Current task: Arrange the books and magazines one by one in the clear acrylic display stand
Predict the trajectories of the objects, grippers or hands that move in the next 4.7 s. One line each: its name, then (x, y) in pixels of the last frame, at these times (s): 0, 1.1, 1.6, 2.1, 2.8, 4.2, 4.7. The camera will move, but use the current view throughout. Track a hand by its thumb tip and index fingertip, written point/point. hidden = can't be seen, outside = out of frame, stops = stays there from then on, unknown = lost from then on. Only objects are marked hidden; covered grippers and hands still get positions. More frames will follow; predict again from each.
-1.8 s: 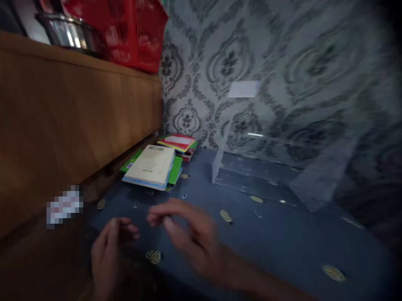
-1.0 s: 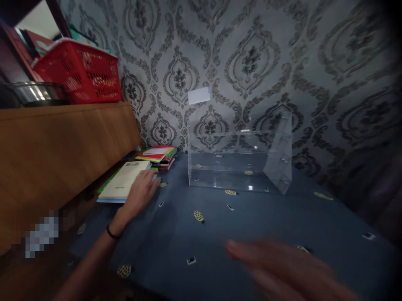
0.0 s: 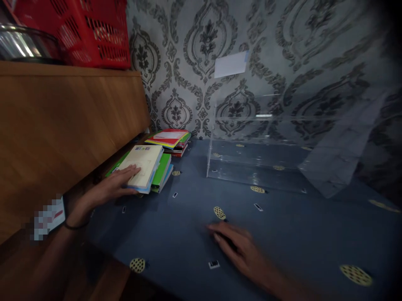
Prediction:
cream and green paperback book: (139, 165) (139, 165) (139, 165) (139, 165) (139, 165) (143, 160) (151, 174)
left hand: (138, 190)/(141, 170) (164, 149)/(164, 144) (174, 148)/(174, 142) unknown
right hand: (217, 235)/(204, 231) (216, 238)/(204, 234) (218, 236)/(209, 241) (218, 237)/(207, 239) (202, 223)/(193, 221) (158, 174)/(156, 175) (166, 179)/(167, 182)

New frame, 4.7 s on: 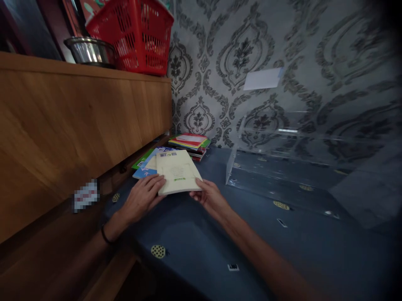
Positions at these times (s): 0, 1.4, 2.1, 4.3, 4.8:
cream and green paperback book: (177, 171) (222, 197) (248, 223) (227, 212) (233, 216)
left hand: (163, 192)/(168, 181) (203, 199)/(216, 192) (231, 215)/(231, 207) (217, 197)/(223, 198) (218, 194)/(225, 194)
right hand: (191, 178)/(191, 180) (248, 201)/(245, 195) (276, 209)/(276, 202) unknown

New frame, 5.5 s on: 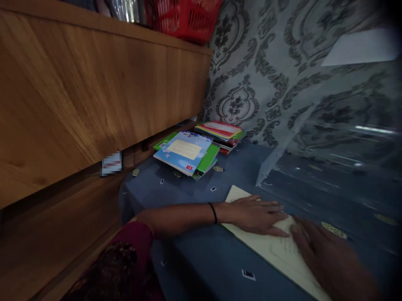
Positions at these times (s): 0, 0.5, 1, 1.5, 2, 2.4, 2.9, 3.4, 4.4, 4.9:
cream and green paperback book: (276, 238) (273, 234) (272, 233) (277, 239) (282, 235) (288, 250) (288, 262) (284, 252) (286, 261) (280, 256)
left hand: (290, 237)/(287, 215) (249, 194)/(251, 187) (248, 190)/(253, 190) (276, 273)/(283, 242) (266, 244)/(296, 261) (281, 280)/(313, 289) (283, 266)/(296, 263) (264, 208)/(273, 215) (289, 257)/(296, 245) (254, 203)/(262, 211)
right hand: (293, 229)/(287, 219) (297, 228)/(289, 216) (297, 229)/(289, 215) (296, 229)/(284, 219) (298, 232)/(287, 221) (304, 237)/(295, 234) (304, 237)/(296, 238) (247, 240)/(238, 234) (314, 268)/(306, 238) (298, 256)/(283, 231)

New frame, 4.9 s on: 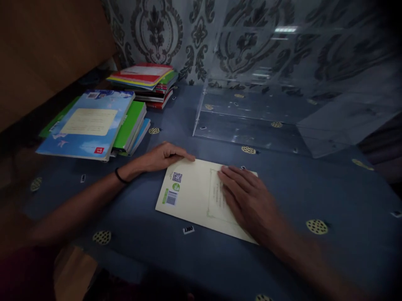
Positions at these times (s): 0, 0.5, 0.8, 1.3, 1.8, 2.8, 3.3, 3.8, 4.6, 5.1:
cream and green paperback book: (209, 196) (205, 197) (205, 196) (206, 200) (210, 196) (212, 198) (222, 201) (221, 200) (213, 198) (210, 194)
left hand: (184, 158)/(194, 161) (186, 148)/(195, 145) (186, 156)/(195, 148) (188, 158)/(195, 153) (187, 155)/(194, 150) (209, 183)/(216, 169) (252, 226)/(262, 211) (252, 239)/(267, 232) (178, 159)/(182, 156) (168, 156)/(175, 159)
right hand: (221, 189)/(210, 172) (179, 180)/(162, 174) (178, 193)/(157, 187) (174, 227)/(152, 222) (184, 189)/(175, 175) (268, 179)/(246, 165) (275, 180)/(251, 163) (271, 181)/(247, 167) (252, 187)/(238, 172) (168, 206)/(152, 197)

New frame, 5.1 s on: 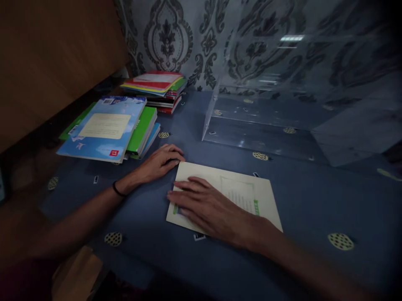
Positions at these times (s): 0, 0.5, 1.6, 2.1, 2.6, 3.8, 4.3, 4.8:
cream and green paperback book: (222, 201) (219, 205) (223, 200) (232, 204) (241, 191) (225, 205) (231, 205) (233, 205)
left hand: (178, 160)/(185, 163) (176, 158)/(186, 155) (206, 240)/(222, 200) (200, 221)/(219, 217) (230, 177)/(219, 182) (250, 202)/(256, 189) (268, 237)/(282, 230) (271, 259)/(287, 247)
right hand: (179, 210)/(163, 201) (185, 178)/(169, 169) (255, 189)/(238, 175) (264, 193)/(240, 182) (310, 207)/(270, 201) (295, 180)/(272, 166) (291, 182)/(267, 169) (280, 185)/(261, 170)

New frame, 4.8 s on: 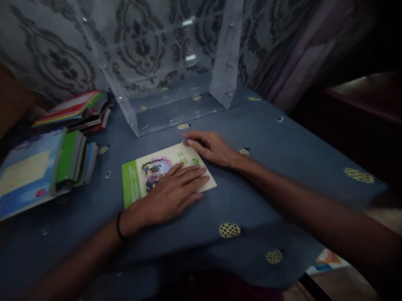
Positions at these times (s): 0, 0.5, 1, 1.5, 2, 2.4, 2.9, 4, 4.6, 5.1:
cream and green paperback book: (168, 174) (168, 173) (162, 178) (162, 176) (165, 176) (179, 179) (175, 176) (172, 180) (169, 177) (171, 176)
left hand: (199, 194)/(210, 179) (132, 174)/(139, 160) (125, 174)/(136, 163) (125, 174)/(135, 162) (134, 167)/(140, 161) (163, 179)/(160, 189) (152, 152)/(156, 148) (157, 150)/(162, 143) (176, 149)/(183, 143) (200, 212)/(216, 202)
right hand: (186, 141)/(179, 138) (182, 149)/(176, 146) (130, 210)/(118, 212) (164, 208)/(147, 194) (196, 194)/(178, 174) (195, 141)/(188, 143) (183, 145)/(174, 142) (181, 143)/(171, 136) (184, 136)/(177, 126) (183, 135)/(177, 133)

